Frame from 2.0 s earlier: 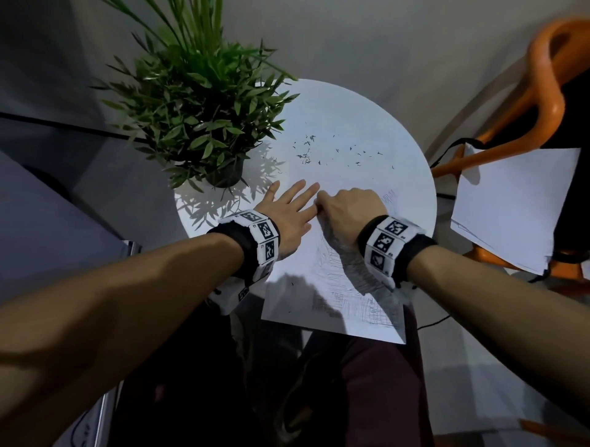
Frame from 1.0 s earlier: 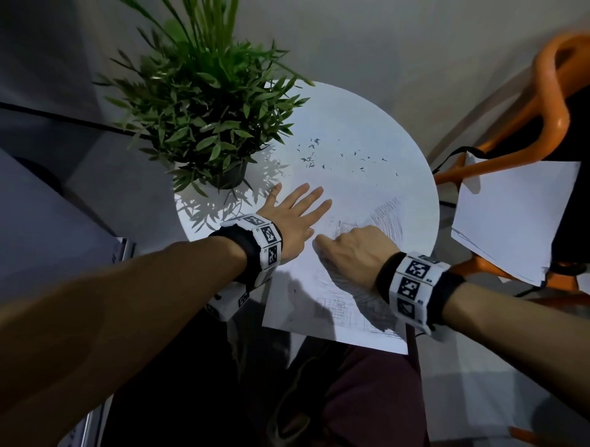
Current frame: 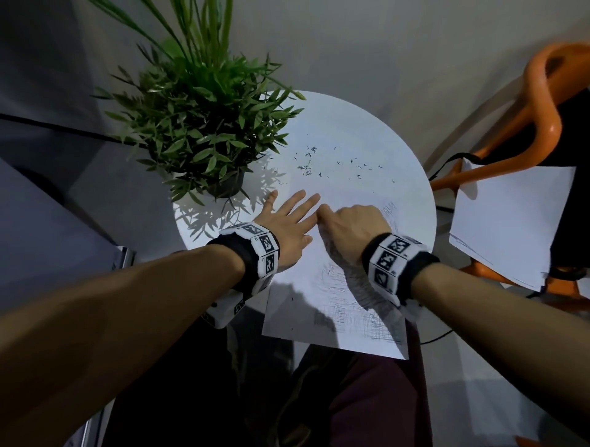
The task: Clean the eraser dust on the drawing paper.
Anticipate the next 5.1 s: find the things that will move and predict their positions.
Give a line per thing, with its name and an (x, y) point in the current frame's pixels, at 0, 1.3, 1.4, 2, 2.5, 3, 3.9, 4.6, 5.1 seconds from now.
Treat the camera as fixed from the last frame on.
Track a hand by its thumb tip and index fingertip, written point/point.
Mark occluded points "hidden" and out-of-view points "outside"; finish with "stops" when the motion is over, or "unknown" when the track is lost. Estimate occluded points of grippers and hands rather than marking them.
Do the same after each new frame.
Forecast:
small white eraser: hidden (339, 212) (336, 214) hidden hidden hidden (335, 239) (309, 278) (360, 222)
left hand: (307, 233)/(320, 204) (312, 237)/(330, 202) (313, 236)/(336, 199) (307, 262)/(341, 207) (308, 264)/(339, 204) (309, 264)/(340, 203) (309, 261)/(340, 202) (319, 216)/(339, 190) (334, 197)/(338, 183)
right hand: (329, 220)/(327, 210) (341, 216)/(352, 214) (339, 217)/(346, 215) (349, 227)/(343, 216) (342, 229)/(340, 219) (341, 250)/(337, 244) (336, 244)/(346, 248) (312, 267)/(310, 281) (355, 220)/(350, 229)

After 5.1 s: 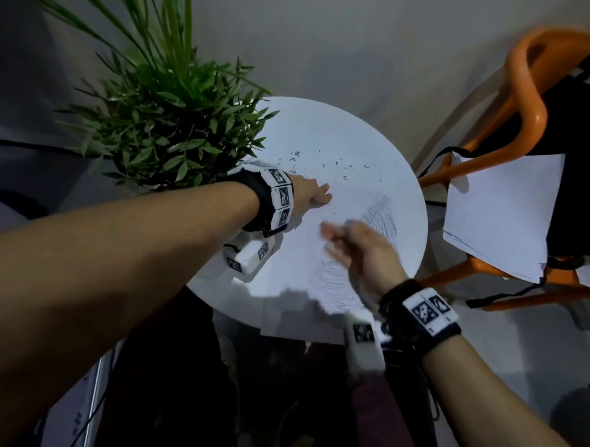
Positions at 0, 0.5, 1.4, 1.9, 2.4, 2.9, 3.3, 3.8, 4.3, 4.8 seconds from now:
small white eraser: (348, 225) (349, 206) (347, 222) (366, 191) (363, 222) (366, 210) (346, 226) (343, 222) hidden hidden
left hand: (321, 201)/(325, 186) (310, 191)/(320, 177) (294, 195)/(303, 183) (310, 294)/(314, 214) (312, 294)/(315, 213) (317, 296)/(314, 213) (315, 292)/(316, 213) (339, 291)/(317, 224) (333, 287)/(330, 209) (332, 289)/(336, 211)
right hand: (343, 224)/(339, 233) (354, 201)/(346, 210) (353, 213)/(346, 227) (366, 187)/(356, 198) (366, 217)/(358, 228) (367, 207)/(361, 219) (352, 216)/(352, 226) (343, 228)/(350, 227) (344, 234)/(345, 236) (334, 240)/(336, 234)

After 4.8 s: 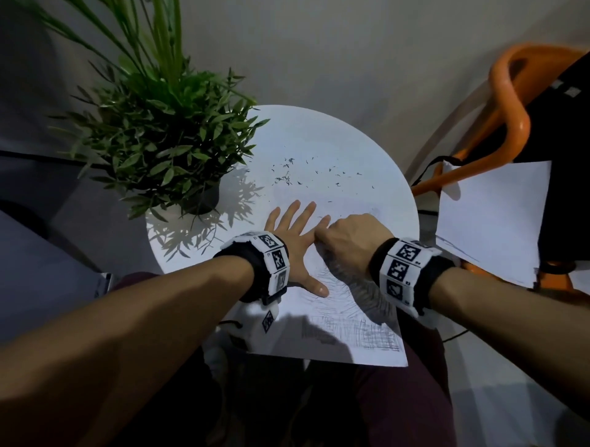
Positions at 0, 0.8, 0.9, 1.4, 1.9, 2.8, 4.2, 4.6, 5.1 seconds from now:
small white eraser: hidden hidden hidden hidden hidden (341, 240) (337, 248) (358, 213) (320, 264)
left hand: (325, 294)/(328, 216) (325, 294)/(327, 215) (327, 293)/(328, 214) (327, 294)/(327, 214) (327, 294)/(328, 214) (327, 294)/(328, 213) (325, 315)/(304, 270) (316, 320)/(297, 276) (284, 290)/(293, 267)
right hand: (327, 244)/(328, 239) (327, 267)/(331, 266) (331, 260)/(331, 260) (336, 236)/(334, 235) (340, 259)/(337, 259) (341, 239)/(350, 249) (340, 241)/(342, 260) (357, 211)/(349, 221) (320, 260)/(319, 278)

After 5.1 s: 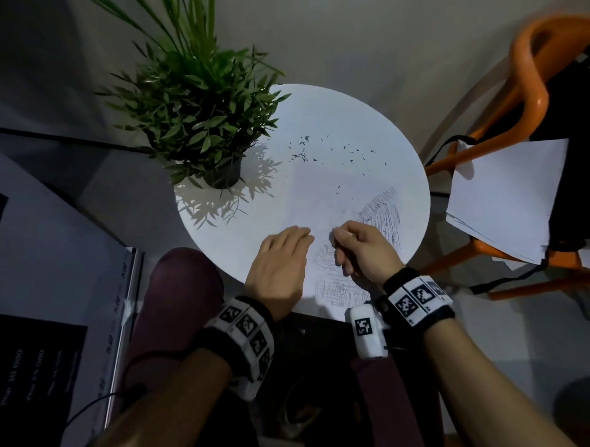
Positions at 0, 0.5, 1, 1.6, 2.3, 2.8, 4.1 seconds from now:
small white eraser: (335, 234) (321, 230) (333, 231) (341, 229) (336, 236) (327, 237) (325, 231)
left hand: (301, 258)/(309, 238) (296, 235)/(317, 208) (294, 240)/(320, 210) (296, 240)/(320, 209) (295, 240)/(320, 209) (296, 240)/(319, 208) (300, 240)/(301, 203)
right hand: (334, 230)/(334, 247) (320, 234)/(326, 239) (328, 233)/(336, 239) (339, 229)/(348, 234) (333, 237)/(340, 241) (325, 236)/(335, 240) (323, 239)/(328, 240)

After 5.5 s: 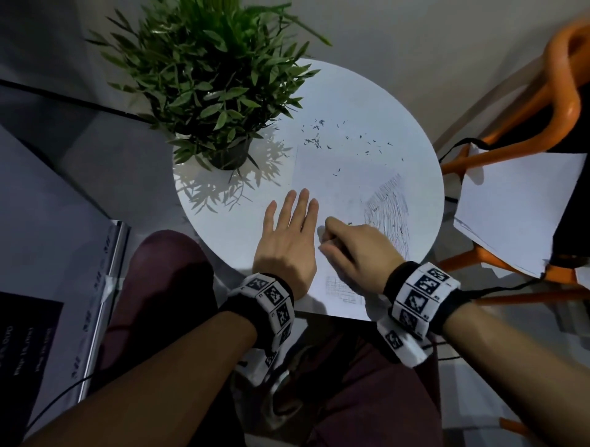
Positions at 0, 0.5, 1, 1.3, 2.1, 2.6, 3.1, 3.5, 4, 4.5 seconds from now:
small white eraser: (322, 232) (338, 200) (345, 197) (316, 219) (331, 189) (339, 173) (329, 220) (342, 206) (354, 233) (347, 218)
left hand: (298, 236)/(311, 191) (298, 237)/(308, 191) (301, 233)/(305, 189) (302, 233)/(305, 201) stops
right hand: (325, 246)/(334, 245) (337, 213)/(346, 209) (343, 203)/(352, 203) (321, 233)/(328, 230) (331, 203)/(340, 199) (337, 186)/(344, 184) (331, 232)/(342, 228) (341, 219)/(352, 218) (358, 229)/(349, 240) (351, 206)/(356, 212)

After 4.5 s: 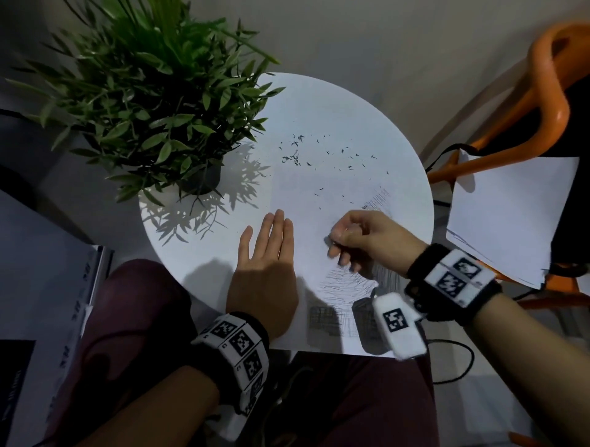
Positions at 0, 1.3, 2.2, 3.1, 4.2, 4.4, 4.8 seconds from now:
small white eraser: (330, 241) (331, 214) (347, 191) (357, 170) (330, 233) (355, 204) (352, 194)
left hand: (281, 267)/(281, 221) (338, 282)/(334, 242) (337, 283)/(334, 245) (337, 288)/(318, 267) (342, 287)/(311, 232) stops
right hand: (334, 227)/(339, 233) (326, 225)/(337, 227) (346, 205)/(356, 200) (360, 166)/(357, 171) (328, 251)/(340, 248) (351, 217)/(363, 213) (350, 206)/(361, 204)

